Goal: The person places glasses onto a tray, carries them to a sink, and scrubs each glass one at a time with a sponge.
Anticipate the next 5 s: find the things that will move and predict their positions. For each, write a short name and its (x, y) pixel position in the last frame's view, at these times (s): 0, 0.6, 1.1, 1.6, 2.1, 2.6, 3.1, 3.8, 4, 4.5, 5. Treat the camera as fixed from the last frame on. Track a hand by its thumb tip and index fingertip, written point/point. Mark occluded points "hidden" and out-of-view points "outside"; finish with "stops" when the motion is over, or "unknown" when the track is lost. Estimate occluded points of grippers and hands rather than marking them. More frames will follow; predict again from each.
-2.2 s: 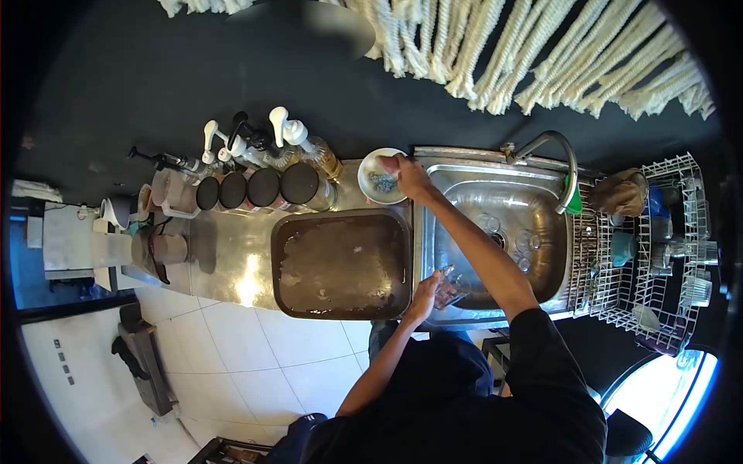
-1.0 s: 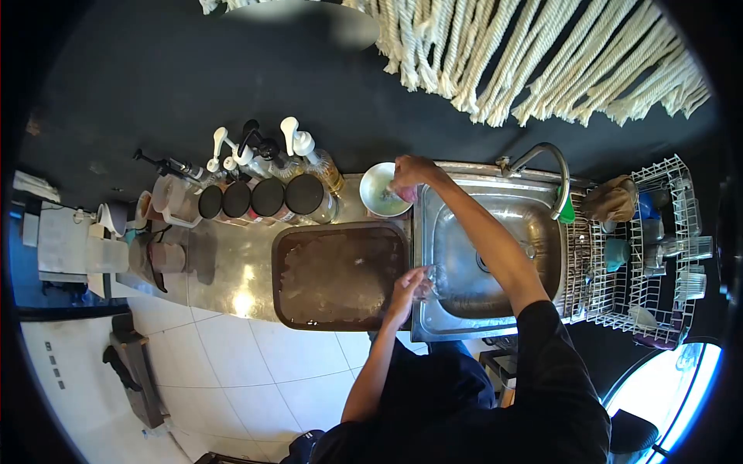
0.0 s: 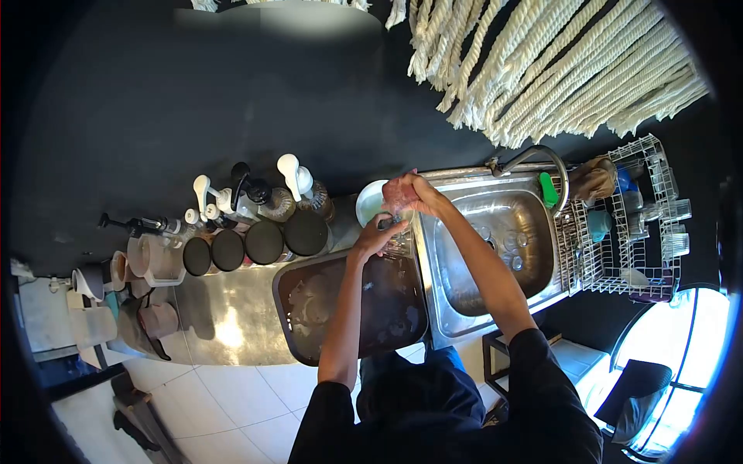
pink sponge: (401, 193) (386, 191) (432, 191) (487, 256) (518, 253) (526, 253) (529, 261) (534, 268) (539, 271) (543, 280) (549, 277)
large clear glass: (395, 240) (402, 230) (396, 236) (468, 248) (514, 246) (525, 247) (527, 254) (530, 263) (538, 264) (536, 265) (557, 270)
left hand: (408, 223)/(391, 220) (409, 217)/(396, 217) (401, 220)/(382, 215) (465, 240)/(463, 233) (506, 238)/(513, 231) (524, 246)/(525, 233) (520, 244)/(526, 234) (519, 254)/(531, 246) (532, 258)/(535, 249) (536, 254)/(532, 249) (560, 266)/(550, 241)
right hand: (399, 181)/(389, 185) (381, 196)/(378, 182) (432, 188)/(433, 174) (490, 268)/(491, 250) (518, 257)/(515, 255) (534, 253)/(525, 245) (538, 256)/(529, 250) (537, 276)/(532, 268) (538, 279)/(536, 267) (544, 282)/(541, 268) (548, 274)/(545, 261)

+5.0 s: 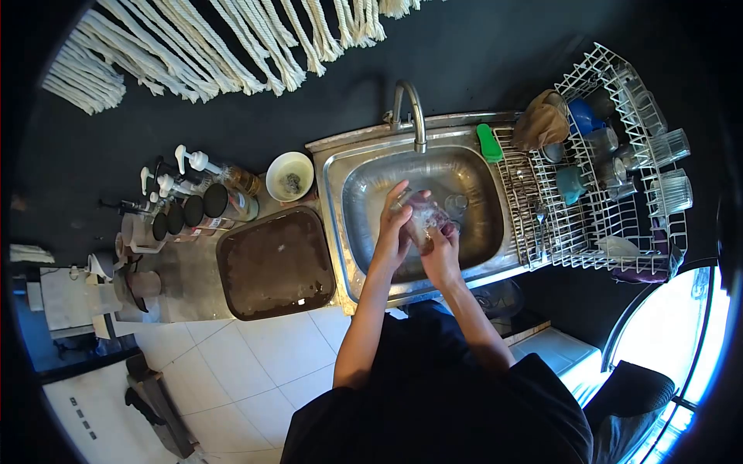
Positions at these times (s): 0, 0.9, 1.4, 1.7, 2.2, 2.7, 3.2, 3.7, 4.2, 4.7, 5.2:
pink sponge: (431, 231) (404, 217) (413, 215) (424, 225) (422, 239) (417, 238) (418, 214) (269, 137) (248, 130) (248, 128) (349, 168)
large clear glass: (420, 217) (402, 216) (410, 212) (408, 197) (416, 201) (410, 204) (384, 227) (388, 240) (383, 239) (382, 237) (359, 212)
left hand: (408, 209)/(415, 182) (393, 200)/(410, 194) (388, 195)/(407, 191) (381, 182)/(399, 176) (417, 180)/(403, 173) (414, 188)/(396, 178) (364, 208)/(373, 204) (386, 225)/(388, 226) (376, 224)/(381, 227) (374, 223)/(380, 224) (343, 209)/(360, 203)
right hand: (427, 227)/(422, 210) (397, 222)/(395, 206) (408, 215)/(406, 192) (418, 227)/(428, 204) (424, 240)/(415, 223) (420, 241)/(409, 226) (405, 215)/(402, 209) (250, 141)/(258, 148) (231, 139)/(239, 143) (230, 135)/(239, 138) (361, 146)/(350, 154)

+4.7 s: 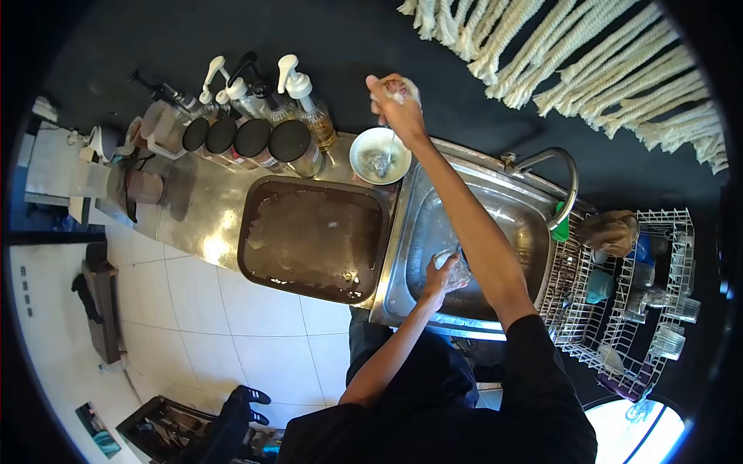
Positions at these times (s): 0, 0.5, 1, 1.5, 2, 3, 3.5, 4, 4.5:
pink sponge: (398, 90) (497, 211) (513, 271) (517, 285) (522, 290) (531, 285) (521, 273) (529, 268) (537, 262)
large clear glass: (453, 269) (453, 240) (516, 260) (521, 269) (533, 272) (526, 280) (517, 268) (508, 267) (497, 255)
left hand: (456, 254)/(454, 253) (442, 230)/(455, 230) (511, 247)/(525, 250) (529, 244)/(517, 230) (549, 262)/(538, 240) (515, 260)/(524, 254) (505, 246)/(522, 253) (486, 257)/(507, 246) (489, 235)/(496, 231)
right hand: (372, 83)/(378, 93) (521, 200)/(502, 197) (507, 280)/(514, 264) (511, 294)/(516, 281) (515, 292)/(519, 277) (523, 285)/(518, 271) (511, 279)/(512, 268) (501, 280)/(511, 264) (528, 275)/(539, 257)

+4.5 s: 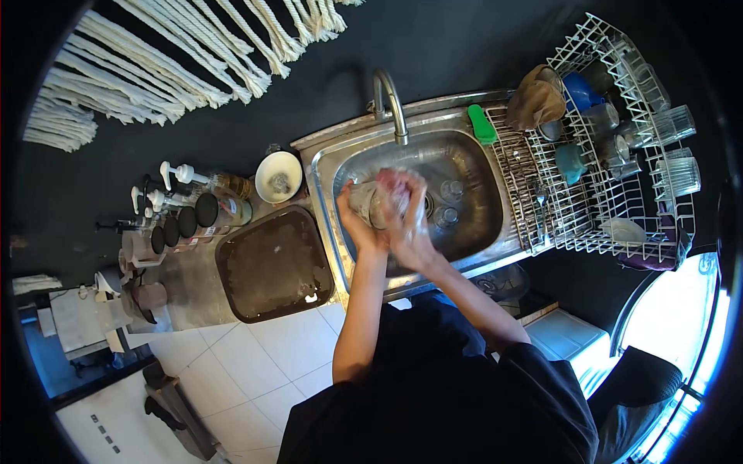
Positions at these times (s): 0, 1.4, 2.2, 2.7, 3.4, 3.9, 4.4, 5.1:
pink sponge: (391, 186) hidden (408, 203) (408, 200) (409, 216) (417, 205) (444, 236) (444, 237)
large clear glass: (369, 202) (405, 239) (396, 240) (391, 221) (378, 230) (382, 227) stops
left hand: (343, 191)/(356, 181) (412, 250)/(410, 213) (379, 222)/(390, 216) (374, 215)/(385, 210) (365, 215)/(380, 207) (364, 217)/(380, 209) (401, 235)/(392, 229) (411, 200)/(397, 179)
right hand: (382, 204)/(396, 179) (402, 235)/(393, 233) (391, 197)/(393, 207) (399, 203)/(404, 191) (395, 215)/(393, 200) (407, 212)/(409, 201) (438, 233)/(436, 233) (438, 233)/(437, 234)

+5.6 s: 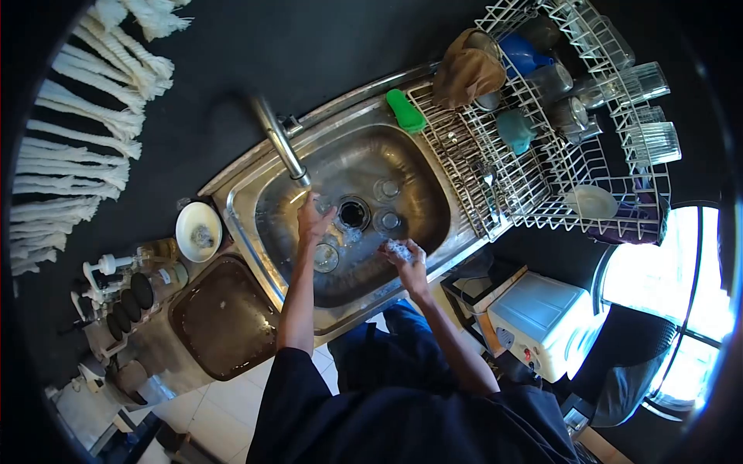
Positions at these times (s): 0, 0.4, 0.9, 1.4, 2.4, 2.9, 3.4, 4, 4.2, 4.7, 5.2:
pink sponge: (396, 251) (392, 242) (324, 213) (302, 291) (321, 295) (349, 273) (319, 292) (326, 223) (319, 214) stops
clear drinking glass: (320, 204) (302, 212) (305, 225) (282, 279) (319, 288) (341, 274) (317, 285) (327, 221) (317, 211) stops
left hand: (334, 210)/(319, 198) (316, 211)/(301, 204) (294, 215)/(293, 205) (269, 302)/(294, 236) (291, 270)/(303, 269) (322, 274)/(323, 270) (292, 269)/(302, 255) (315, 282)/(307, 272) (306, 293)/(313, 288) (305, 289)/(318, 299) (327, 286)/(333, 290)
right hand: (390, 248)/(389, 246) (385, 236)/(384, 238) (323, 219)/(318, 204) (315, 281)/(309, 252) (328, 288)/(328, 276) (350, 275)/(357, 260) (330, 299)/(336, 262) (329, 236)/(330, 198) (323, 228)/(315, 193) (374, 229)/(378, 208) (378, 229)/(391, 212)

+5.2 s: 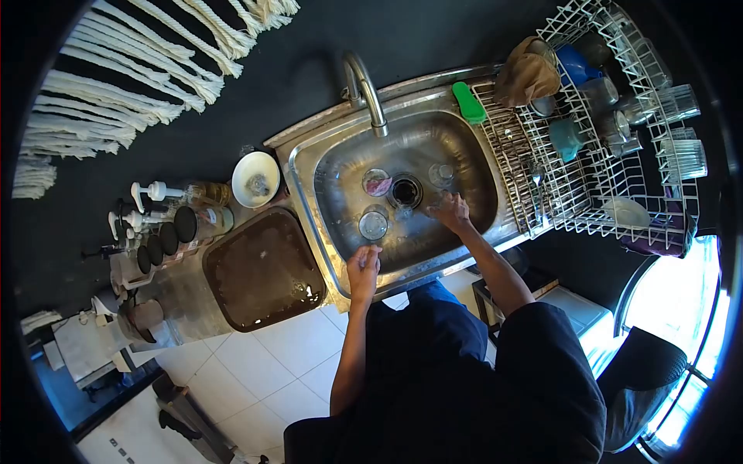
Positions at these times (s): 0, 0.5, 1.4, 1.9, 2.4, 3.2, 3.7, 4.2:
left hand: (375, 247)/(380, 252) (379, 255)/(382, 256) (385, 252)/(388, 251) (382, 255)/(384, 254) (366, 263)/(368, 261) (370, 259)/(373, 257) (371, 252)/(373, 251) (357, 254)/(360, 253)
right hand: (429, 209)/(442, 195) (436, 179)/(451, 160) (437, 173)/(451, 163) (377, 190)/(369, 182) (368, 192)/(367, 188) (373, 188)/(368, 182) stops

